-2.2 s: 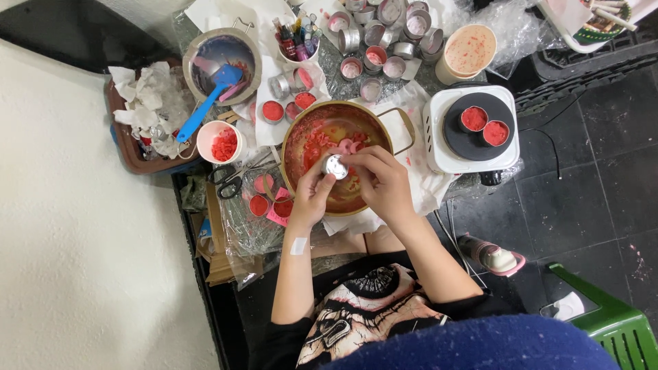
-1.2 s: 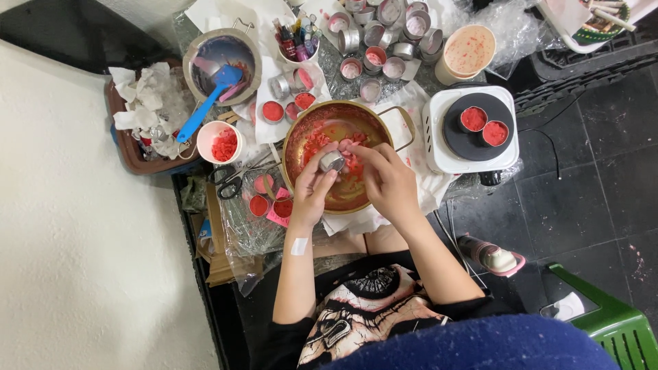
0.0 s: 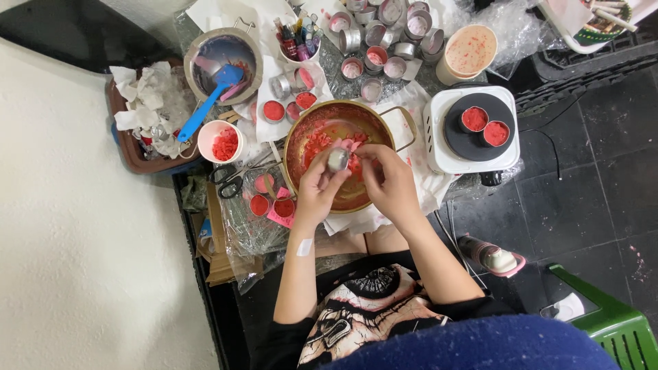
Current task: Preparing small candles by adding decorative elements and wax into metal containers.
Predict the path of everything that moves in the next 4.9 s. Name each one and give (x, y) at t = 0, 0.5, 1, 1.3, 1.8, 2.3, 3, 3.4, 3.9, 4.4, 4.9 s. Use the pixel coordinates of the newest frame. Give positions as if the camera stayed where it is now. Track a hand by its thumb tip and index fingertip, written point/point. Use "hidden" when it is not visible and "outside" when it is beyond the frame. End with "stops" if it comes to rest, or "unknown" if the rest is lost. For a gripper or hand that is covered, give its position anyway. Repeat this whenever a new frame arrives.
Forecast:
metal tealight tin with red wax: (337, 159) (343, 163) (340, 159) (338, 157) (337, 159) (336, 160) (332, 161) (331, 164) (331, 171) (331, 174) (328, 169)
left hand: (345, 172)/(337, 138) (355, 178)/(343, 148) (348, 172)/(330, 139) (348, 172)/(332, 143) (345, 173)/(336, 148) (345, 174)/(331, 146) (340, 171)/(329, 148) (338, 174)/(331, 155) (339, 175)/(332, 163) (342, 180)/(333, 161) (342, 178)/(323, 151)
right hand: (364, 163)/(360, 152) (360, 170)/(352, 164) (371, 164)/(356, 144) (364, 173)/(354, 167) (367, 166)/(358, 156) (361, 170)/(357, 164) (352, 175)/(349, 167) (350, 177)/(347, 169) (347, 177)/(344, 170) (345, 173)/(345, 167) (364, 169)/(352, 153)

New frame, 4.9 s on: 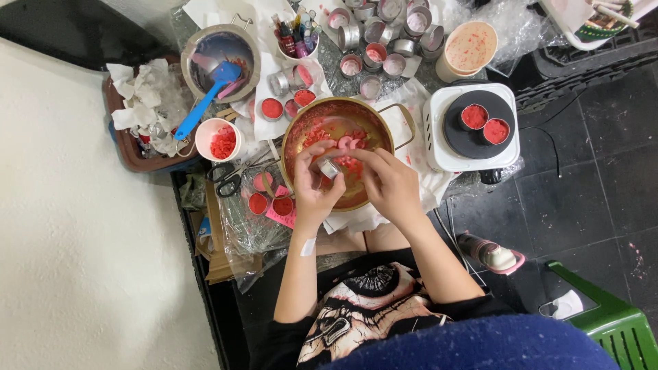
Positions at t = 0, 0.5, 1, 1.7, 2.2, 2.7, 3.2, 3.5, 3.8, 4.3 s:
metal tealight tin with red wax: (328, 168) (335, 161) (240, 184) (258, 191) stops
metal tealight tin with red wax: (271, 108) (271, 108) (271, 108) (272, 107) (309, 131) (340, 150) (338, 156) stops
left hand: (342, 176)/(323, 148) (344, 171)/(331, 148) (256, 186)/(237, 169) (285, 123)/(273, 107) (318, 141)/(296, 122) (348, 163)/(333, 136) (347, 168)/(337, 140) (348, 168)/(334, 141) (344, 166)/(331, 140) (346, 173)/(338, 139)
right hand: (365, 167)/(352, 151) (358, 166)/(366, 159) (358, 179)/(368, 172) (361, 174)/(356, 162) (362, 162)/(357, 149) (363, 162)/(361, 154) (359, 165)/(358, 158) (361, 163)/(359, 156) (366, 160)/(350, 141) (355, 170)/(350, 164)

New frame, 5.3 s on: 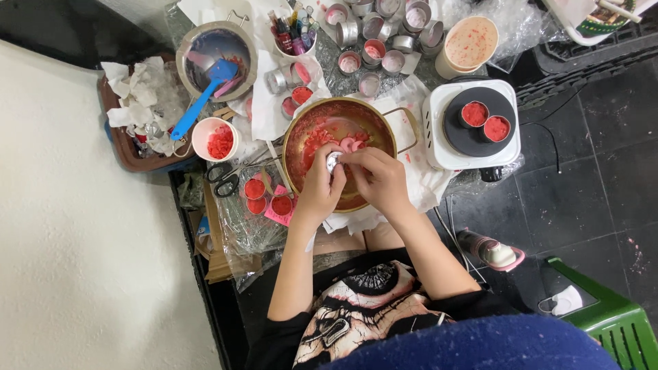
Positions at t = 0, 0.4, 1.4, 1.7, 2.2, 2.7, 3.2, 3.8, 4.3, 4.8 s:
metal tealight tin with red wax: (334, 160) (335, 159) (320, 157) (319, 157) (322, 159) (350, 180) (322, 161) (322, 162) stops
left hand: (341, 165)/(337, 146) (343, 165)/(338, 145) (323, 156)/(320, 142) (324, 155)/(325, 143) (326, 157)/(328, 147) (353, 177)/(357, 168) (323, 155)/(329, 149) (324, 157)/(328, 149) (325, 159)/(330, 155) (327, 160)/(334, 155)

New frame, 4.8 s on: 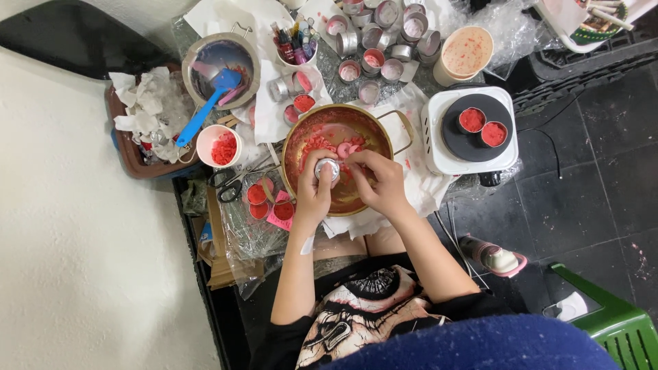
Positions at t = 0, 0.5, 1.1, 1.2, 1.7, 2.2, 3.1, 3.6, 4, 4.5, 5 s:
metal tealight tin with red wax: (327, 170) (324, 166) (330, 171) (333, 172) (320, 163) (318, 159) stops
left hand: (329, 164)/(335, 159) (325, 162)/(327, 154) (331, 165)/(334, 158) (334, 167)/(336, 159) (320, 160)/(324, 150) (319, 167)/(318, 144) (324, 168)/(316, 142) stops
right hand: (354, 165)/(351, 160) (353, 168)/(345, 163) (352, 167)/(344, 160) (353, 165)/(345, 157) (356, 166)/(337, 150) (359, 171)/(334, 150) (359, 160)/(355, 126) (345, 167)/(342, 156) (349, 163)/(338, 151) (341, 165)/(338, 155) (342, 163)/(340, 155)

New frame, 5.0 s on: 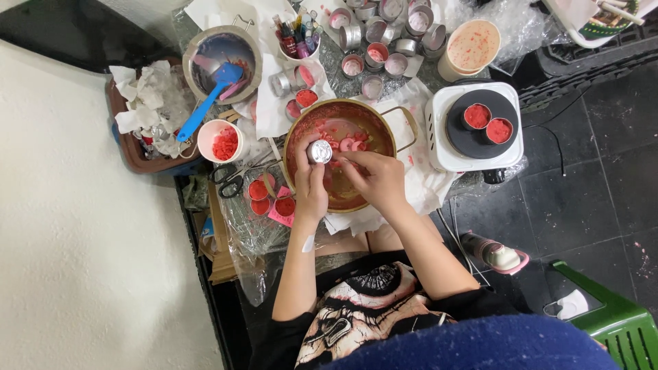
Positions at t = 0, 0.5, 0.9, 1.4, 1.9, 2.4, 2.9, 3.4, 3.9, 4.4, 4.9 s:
metal tealight tin with red wax: (320, 152) (319, 153) (317, 153) (319, 151) (326, 155) (332, 155) (331, 155) (333, 158) (335, 161) stops
left hand: (319, 162)/(317, 137) (319, 165)/(316, 136) (316, 163)/(311, 135) (316, 161)/(315, 130) (325, 163)/(326, 138) (333, 165)/(333, 140) (333, 165)/(330, 140) (336, 168)/(331, 142) (343, 172)/(338, 144) (346, 175)/(340, 144) (336, 170)/(339, 147)
right hand: (344, 161)/(342, 153) (349, 162)/(336, 146) (335, 160)/(339, 150) (349, 160)/(357, 150) (347, 159)/(347, 149) (352, 158)/(348, 151) (353, 160)/(349, 153) (354, 160)/(350, 152) (352, 167)/(348, 160) (356, 160)/(352, 155) (357, 160)/(354, 156)

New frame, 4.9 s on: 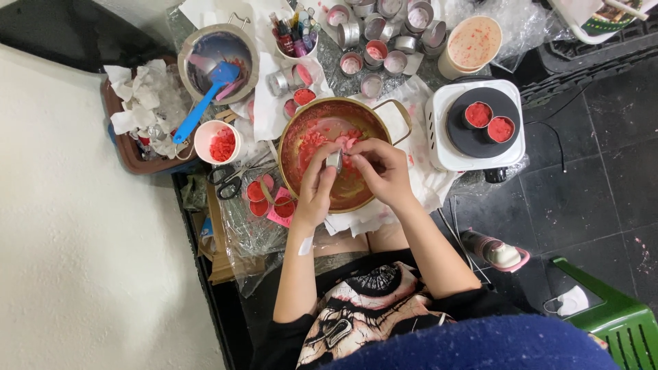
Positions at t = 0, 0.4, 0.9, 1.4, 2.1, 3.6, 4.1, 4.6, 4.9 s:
metal tealight tin with red wax: (334, 160) (332, 160) (328, 159) (328, 161) (327, 163) (322, 152) stops
left hand: (334, 168)/(337, 145) (337, 169)/(334, 145) (335, 171)/(327, 145) (335, 171)/(326, 147) (336, 174)/(321, 150) (327, 162)/(319, 140) (327, 164)/(312, 141) (329, 164)/(309, 138) (333, 162)/(316, 137)

